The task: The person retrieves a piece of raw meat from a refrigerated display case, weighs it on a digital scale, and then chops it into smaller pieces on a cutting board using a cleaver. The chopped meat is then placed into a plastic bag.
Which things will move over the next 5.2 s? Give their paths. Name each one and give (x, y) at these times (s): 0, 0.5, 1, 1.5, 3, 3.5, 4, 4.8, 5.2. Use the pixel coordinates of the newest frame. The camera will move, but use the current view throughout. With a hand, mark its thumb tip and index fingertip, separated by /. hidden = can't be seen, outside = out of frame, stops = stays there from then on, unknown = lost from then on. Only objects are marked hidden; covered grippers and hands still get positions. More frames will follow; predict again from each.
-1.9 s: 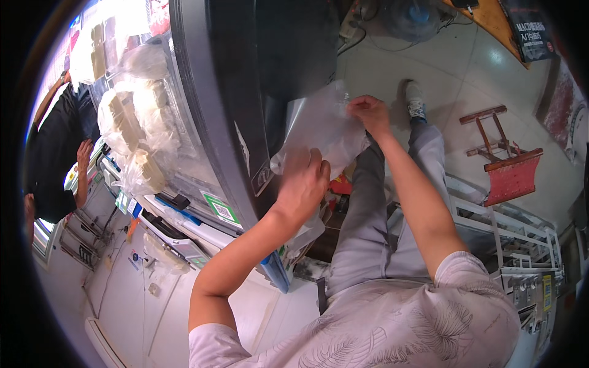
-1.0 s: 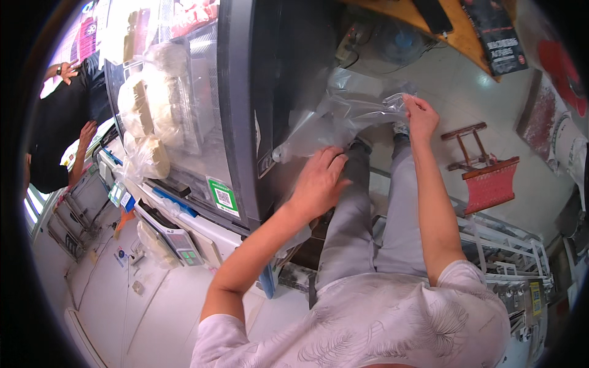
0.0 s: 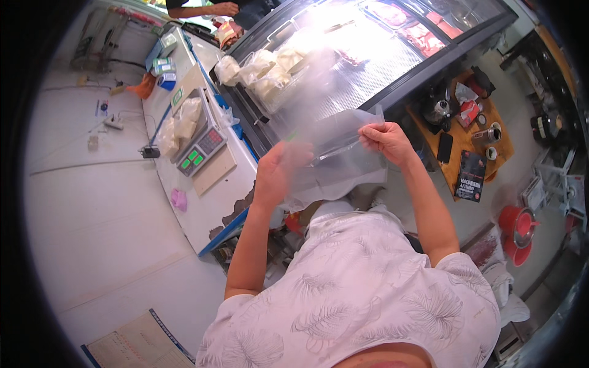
clear plastic carrier bag: (336, 156) (291, 124) (289, 110) (314, 102) (293, 89) (305, 97) (240, 105) (240, 105) (274, 104)
small bag of pale dough wrappers: (168, 138) (168, 138) (168, 138) (168, 138) (168, 138) (168, 138) (168, 138) (210, 106) (253, 81)
left hand: (293, 146)/(306, 148) (302, 140)/(295, 134) (284, 119)/(285, 117) (298, 84)/(298, 88) (300, 106)/(291, 96) (307, 113)/(304, 106) (219, 149)/(221, 151) (248, 143)/(248, 145) (296, 114)/(282, 120)
right hand: (367, 130)/(362, 133) (324, 118)/(332, 118) (316, 116)/(326, 113) (334, 91)/(328, 83) (319, 107)/(306, 94) (329, 100)/(321, 86) (190, 114)/(187, 113) (145, 118)/(144, 116) (247, 69)/(254, 69)

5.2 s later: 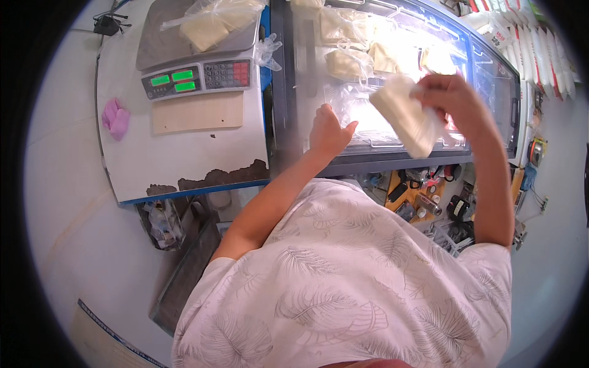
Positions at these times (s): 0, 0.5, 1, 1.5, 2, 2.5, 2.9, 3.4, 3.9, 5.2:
clear plastic carrier bag: (361, 112) (369, 114) (358, 116) (361, 115) (366, 125) (359, 121) (356, 122) (361, 116) (374, 121) (424, 139)
small bag of pale dough wrappers: (407, 115) (385, 124) (379, 122) (381, 110) (381, 113) (369, 114) (375, 111) (375, 111) (375, 111) hidden
small bag of pale dough wrappers: (216, 23) (216, 23) hidden hidden hidden hidden (208, 27) (282, 30) (364, 131) (386, 118)
left hand: (356, 125)/(330, 111) (355, 129)/(360, 125) (349, 133)/(351, 132) (355, 144)/(357, 140) (358, 161)/(359, 159) (354, 155)/(351, 148) (338, 130)/(331, 125) (342, 117)/(339, 118) (351, 123)/(347, 118) (371, 108)/(368, 109)
right hand: (417, 96)/(415, 97) (396, 120)/(396, 122) (389, 113)/(394, 116) (393, 104)/(394, 106) (392, 107)/(393, 109) (378, 115)/(381, 121) (239, 23)/(236, 7) (303, 25)/(297, 15) (372, 118)/(366, 115) (420, 117)/(410, 118)

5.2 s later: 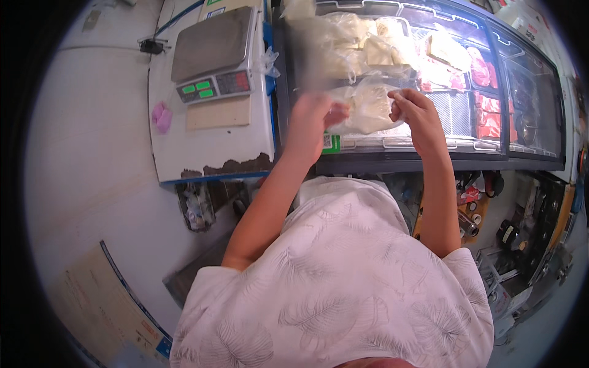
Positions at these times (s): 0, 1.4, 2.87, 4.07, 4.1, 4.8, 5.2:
clear plastic carrier bag: (366, 109) (353, 85) (373, 102) stops
sliding glass display case lid: (532, 101) (532, 101) (532, 101) (532, 101) (532, 101) (531, 109) (517, 108)
left hand: (330, 93)/(333, 96) (345, 53)/(351, 45) (450, 256)/(448, 254) (528, 152)/(521, 162) (527, 153)/(520, 166) (531, 160)/(526, 170) (530, 161)/(525, 171)
right hand: (395, 97)/(388, 101) (381, 212)/(380, 208) (427, 310)/(421, 315) (562, 168)/(560, 164) (562, 160)/(561, 157) (553, 122)/(554, 122) (543, 117)/(543, 117)

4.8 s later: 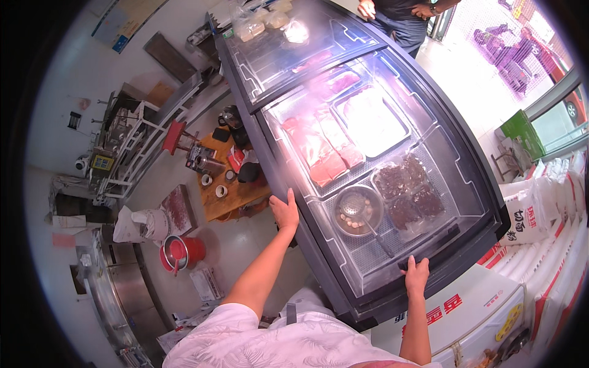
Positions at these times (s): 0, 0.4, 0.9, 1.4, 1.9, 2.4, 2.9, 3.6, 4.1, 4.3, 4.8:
sliding glass display case lid: (368, 170) (343, 140) (314, 94) (313, 97) (313, 97) (313, 97) (313, 97) (315, 77) (332, 117) (356, 151) (364, 165)
metal tray of raw pork: (371, 121) (371, 121) (371, 121) (371, 121) (363, 113) (356, 106) (358, 124) (414, 205) (417, 181) (408, 155) (397, 143)
left hand: (291, 190)/(278, 199) (290, 190)/(277, 198) (254, 115)/(240, 123) (249, 118)/(236, 125) (246, 115)/(233, 120) (246, 114)/(237, 120) (247, 114)/(239, 122) (318, 104)/(317, 100) (352, 174)/(357, 160) (375, 218)/(383, 201) (395, 267)/(410, 244)
right hand: (411, 257)/(414, 264) (385, 206)/(388, 212) (341, 141)/(343, 140) (357, 128)/(355, 125) (350, 98)/(351, 91) (351, 100)/(354, 93) (367, 143)/(371, 133) (414, 253)/(426, 237) (425, 240)/(433, 220) (422, 207)/(429, 189) (413, 187)/(418, 172)

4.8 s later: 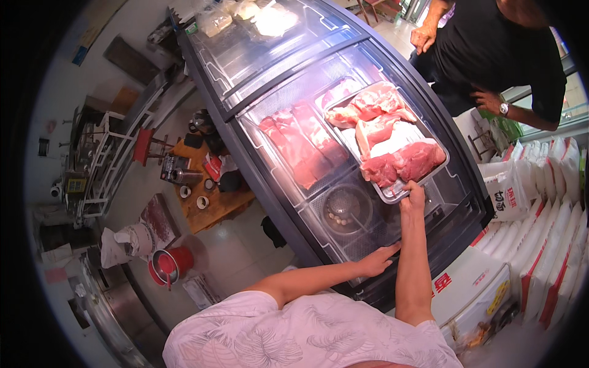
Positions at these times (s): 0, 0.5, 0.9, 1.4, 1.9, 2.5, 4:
sliding glass display case lid: (350, 161) (355, 173) (364, 171) stops
left hand: (391, 263)/(403, 240) (394, 279)/(410, 259) (394, 282)/(414, 262) (358, 245)/(363, 240) (306, 213)/(308, 206) (304, 213)/(304, 208) (336, 239)/(333, 237)
right hand: (404, 186)/(408, 169) (405, 186)/(403, 186) (405, 190)/(405, 195) (430, 254)/(431, 255) (423, 276)/(432, 275) (423, 274)/(433, 278) (422, 265)/(430, 272)

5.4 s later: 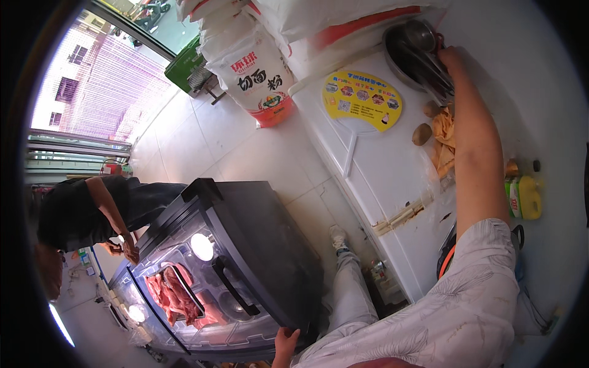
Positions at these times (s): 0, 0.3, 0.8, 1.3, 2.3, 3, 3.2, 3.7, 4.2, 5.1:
red-handled metal tongs: (433, 55) (445, 43) (354, 58) (174, 275) (183, 285) (184, 297) (185, 294) (189, 289) (187, 292) (178, 294)
left hand: (299, 330)/(291, 331) (299, 331)/(292, 332) (304, 326)/(296, 329) (259, 340)/(259, 340) (237, 344)/(234, 345) (237, 344)/(235, 345) (236, 344)/(235, 345) (236, 345)/(235, 346) (236, 345)/(235, 346) (209, 304)/(215, 306)
right hand: (436, 51)/(440, 53) (448, 38)/(452, 41) (386, 27)/(370, 31) (157, 272)/(152, 256) (184, 285)/(188, 281) (190, 302)/(196, 299) (191, 298)/(196, 293) (196, 293)/(202, 289) (193, 296)/(200, 294) (177, 293)/(184, 295)

